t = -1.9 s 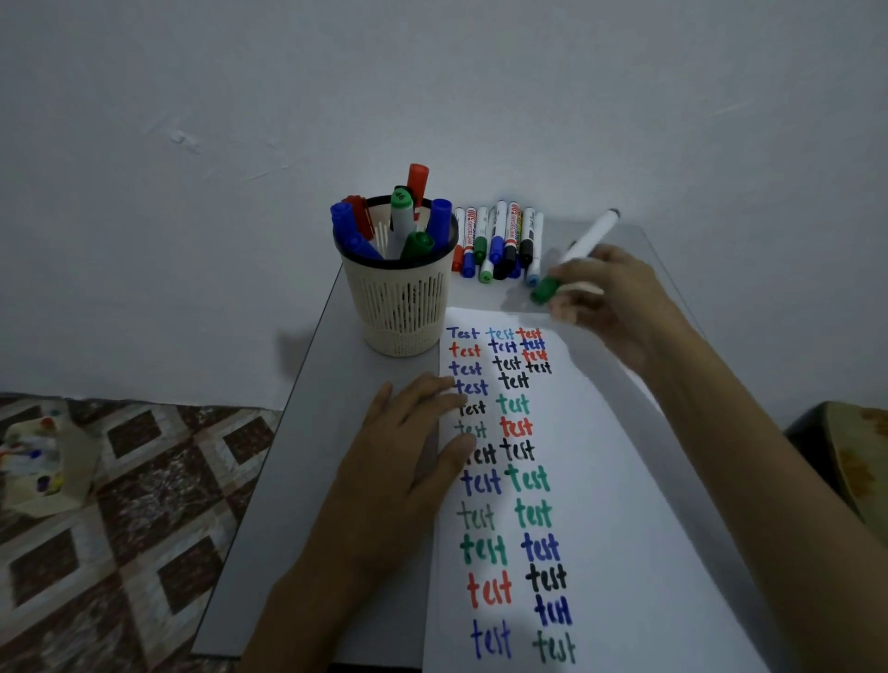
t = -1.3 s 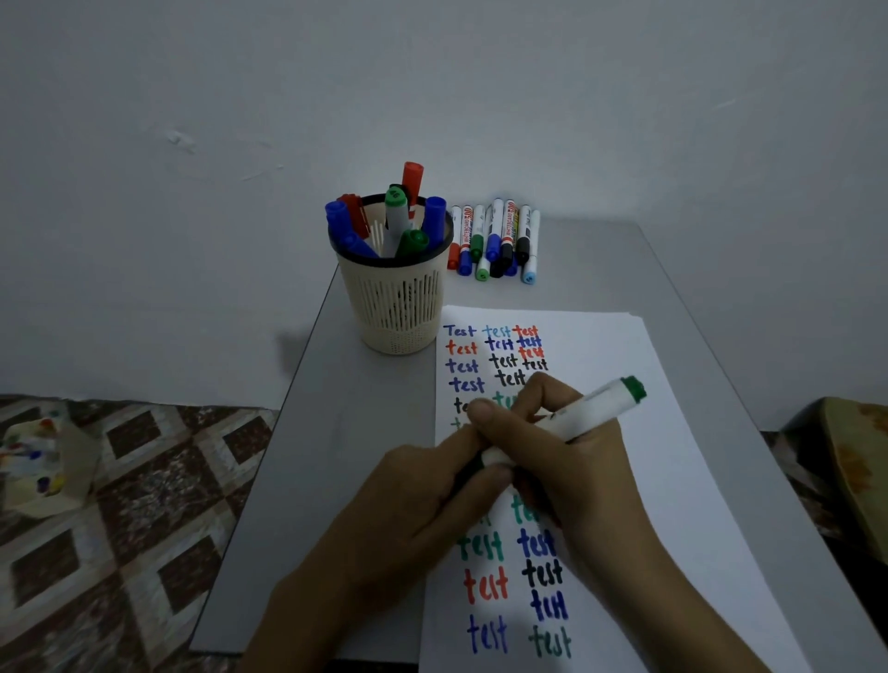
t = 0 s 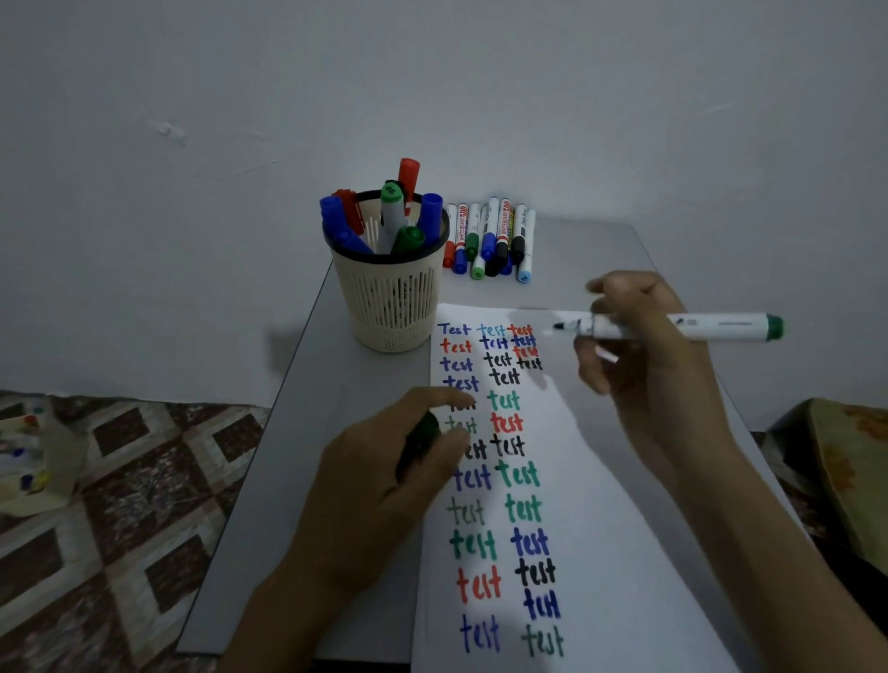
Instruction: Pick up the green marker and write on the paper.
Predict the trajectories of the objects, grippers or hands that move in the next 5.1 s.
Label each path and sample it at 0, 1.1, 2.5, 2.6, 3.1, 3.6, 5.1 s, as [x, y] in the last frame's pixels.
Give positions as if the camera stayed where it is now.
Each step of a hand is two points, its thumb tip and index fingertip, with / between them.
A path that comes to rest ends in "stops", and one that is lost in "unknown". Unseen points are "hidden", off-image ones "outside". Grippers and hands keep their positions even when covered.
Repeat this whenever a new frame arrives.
white marker with green cap: [669, 327] [590, 323] [596, 319] [600, 320] [628, 317] [547, 348] [526, 375]
left hand: [464, 429]/[479, 403] [455, 447]/[483, 417] [458, 447]/[483, 419] [458, 445]/[483, 418] [461, 437]/[476, 397] [440, 407]/[442, 371] [463, 421]/[458, 362]
right hand: [593, 291]/[598, 309] [523, 340]/[554, 341] [535, 342]/[562, 341] [540, 338]/[566, 338] [555, 303]/[590, 317] [533, 307]/[557, 331] [506, 391]/[505, 372]

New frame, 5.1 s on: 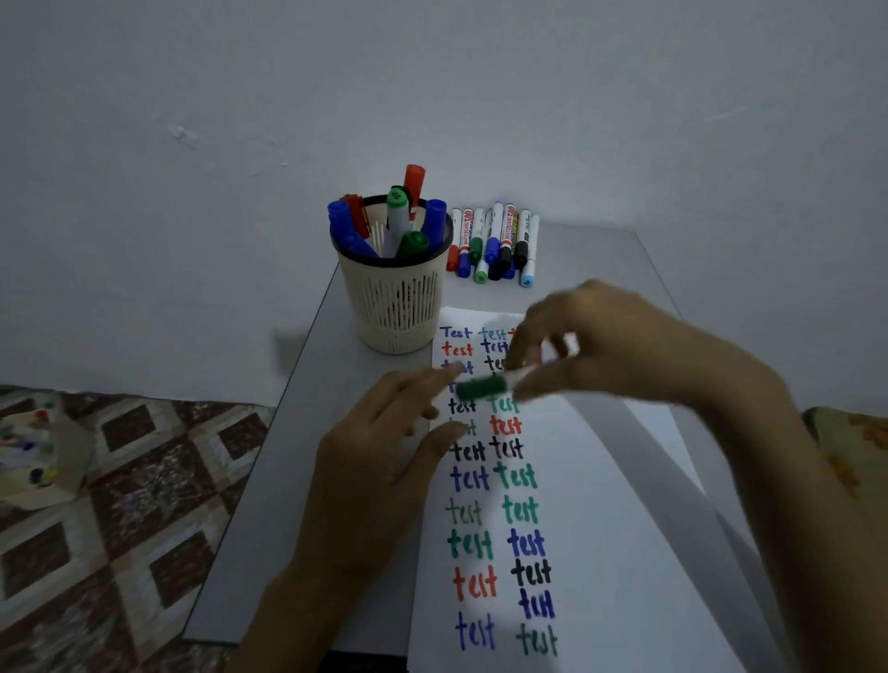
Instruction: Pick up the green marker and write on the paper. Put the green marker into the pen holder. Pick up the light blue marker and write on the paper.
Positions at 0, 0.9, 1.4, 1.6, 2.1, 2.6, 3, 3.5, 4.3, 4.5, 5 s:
white marker with green cap: [524, 377] [373, 214] stops
white marker with light blue ends: [530, 250] [530, 250] [530, 250] [537, 246] [542, 242] [472, 409] [537, 410] [558, 407] hidden [594, 316] [573, 331]
left hand: [462, 421]/[458, 364] [486, 485]/[467, 414] [481, 475]/[465, 416] [477, 468]/[462, 413] [464, 446]/[458, 397] [475, 432]/[485, 418] [496, 452]/[519, 411] [503, 456]/[526, 422] [444, 442]/[470, 392] [443, 440]/[468, 394] [446, 441]/[470, 401]
right hand: [505, 393]/[505, 374] [368, 165]/[404, 200] [506, 280]/[520, 256] [523, 283]/[537, 268] [533, 307]/[522, 290] [463, 517]/[462, 462] [474, 408]/[481, 422] [493, 396]/[516, 427] [534, 329]/[548, 328] [526, 331]/[561, 345] [515, 354]/[546, 358]

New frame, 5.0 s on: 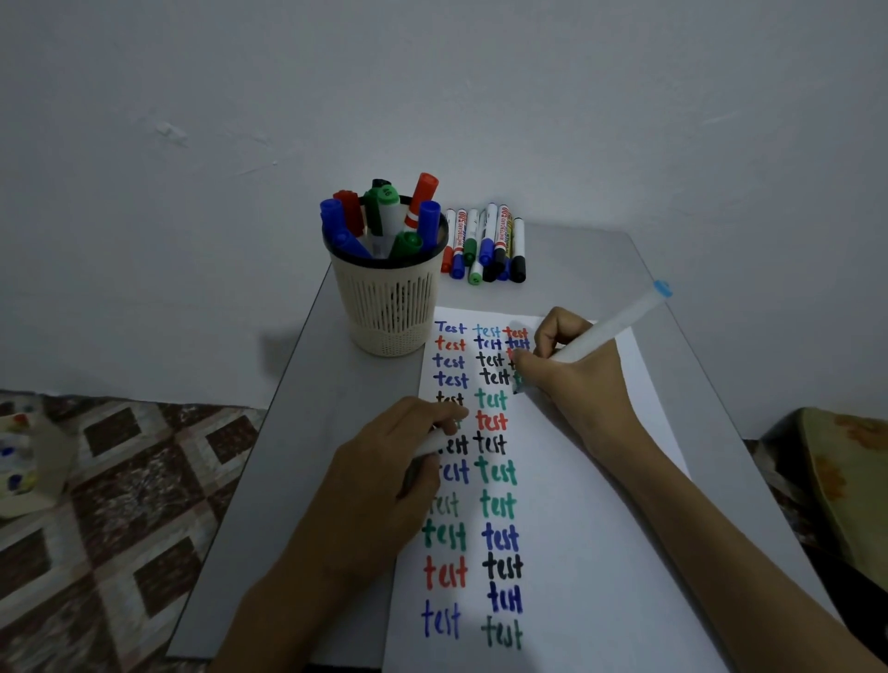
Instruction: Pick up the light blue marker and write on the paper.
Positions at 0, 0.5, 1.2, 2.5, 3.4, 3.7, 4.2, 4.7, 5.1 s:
white marker with light blue ends: [594, 337] [599, 335] [615, 333] [603, 335] [518, 389] [520, 391] [495, 423] [524, 42] [398, 195]
left hand: [442, 446]/[466, 404] [442, 448]/[467, 414] [442, 446]/[468, 419] [448, 435]/[450, 405] [447, 437]/[453, 400] [462, 442]/[458, 404] [447, 429]/[448, 395] [465, 456]/[463, 404] [462, 454]/[463, 403]
right hand: [512, 356]/[543, 361] [515, 357]/[547, 360] [530, 355]/[561, 356] [557, 311]/[556, 317] [473, 376]/[520, 382] [479, 372]/[526, 382] [505, 432]/[492, 405] [545, 20]/outside [393, 149]/[401, 164]

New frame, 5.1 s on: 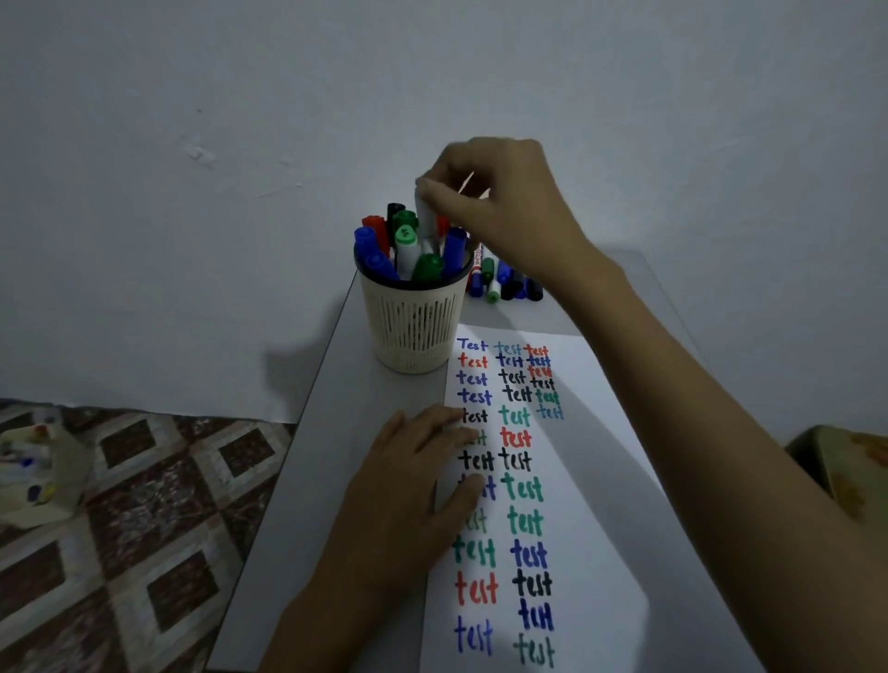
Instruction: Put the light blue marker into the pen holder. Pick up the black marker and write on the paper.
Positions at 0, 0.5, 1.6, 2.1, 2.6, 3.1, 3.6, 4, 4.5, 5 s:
white marker with black cap: [536, 287] [536, 287] [542, 425] [547, 430] [537, 419] [631, 372] [612, 380] stops
left hand: [490, 472]/[487, 421] [486, 472]/[484, 422] [496, 457]/[517, 419] [516, 469]/[532, 436] [523, 471]/[536, 436] [462, 468]/[495, 419] [459, 468]/[491, 434] [460, 465]/[490, 436] stops
right hand: [423, 178]/[430, 192] [550, 291]/[538, 287] [470, 445]/[511, 442] [495, 425]/[530, 438] [483, 425]/[529, 419] [553, 364]/[582, 369] [545, 385]/[577, 385] [547, 392]/[577, 389] stops

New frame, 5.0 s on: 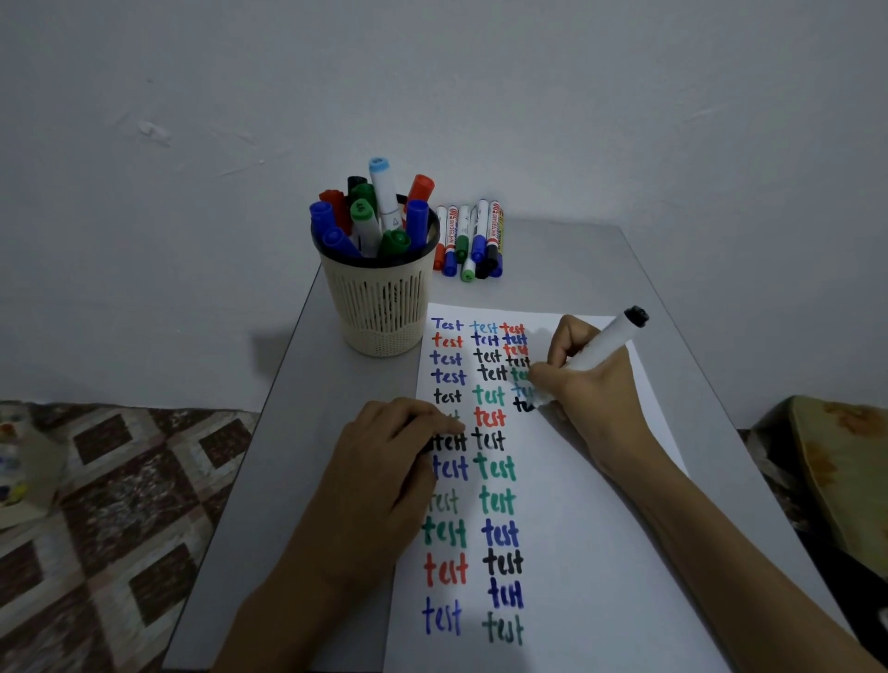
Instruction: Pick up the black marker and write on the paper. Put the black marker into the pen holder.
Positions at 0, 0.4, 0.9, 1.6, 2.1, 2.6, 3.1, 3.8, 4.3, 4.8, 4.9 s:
white marker with black cap: [587, 358] [592, 358] [595, 356] [548, 372] [506, 387] [482, 409] [488, 421] [435, 128] [390, 231] [406, 220] [406, 220]
left hand: [428, 448]/[462, 424] [428, 448]/[462, 425] [432, 455]/[453, 415] [446, 442]/[438, 404] [445, 442]/[443, 390] [437, 427]/[439, 396] [451, 438]/[453, 400] [445, 447]/[448, 390] [443, 448]/[448, 396] stops
right hand: [524, 373]/[547, 373] [527, 371]/[554, 375] [531, 367]/[557, 370] [529, 337]/[536, 359] [510, 386]/[483, 372] [490, 410]/[489, 400] [487, 435]/[501, 406] [418, 146]/[454, 29] [429, 219]/[379, 202] [465, 160]/[458, 157] [516, 177]/[495, 159]

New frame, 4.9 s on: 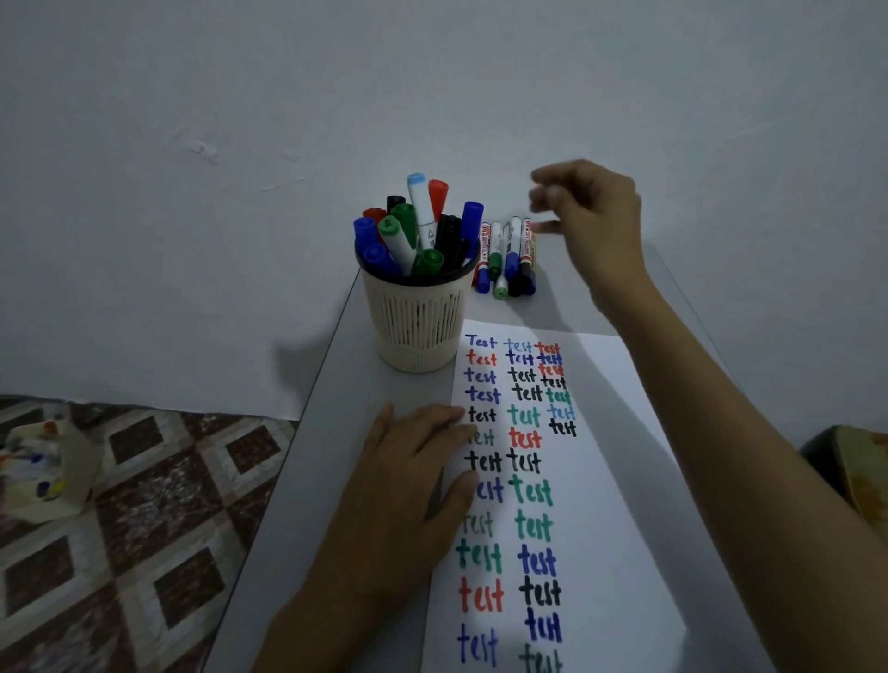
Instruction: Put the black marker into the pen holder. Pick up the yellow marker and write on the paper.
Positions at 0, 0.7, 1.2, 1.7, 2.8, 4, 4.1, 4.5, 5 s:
yellow marker with blue cap: [534, 255] [542, 261] [572, 258] [613, 383] [567, 426] [651, 372] [643, 371] [634, 379] [631, 380]
left hand: [481, 466]/[483, 417] [481, 467]/[483, 417] [482, 468]/[484, 420] [501, 450]/[500, 438] [534, 467]/[553, 432] [514, 502]/[509, 446] stops
right hand: [555, 197]/[534, 180] [519, 271]/[541, 283] [554, 283]/[554, 281] [499, 384]/[525, 407] [494, 424]/[542, 441] [554, 367]/[595, 380] [551, 374]/[598, 390] [548, 389]/[585, 398] [548, 396]/[581, 402]

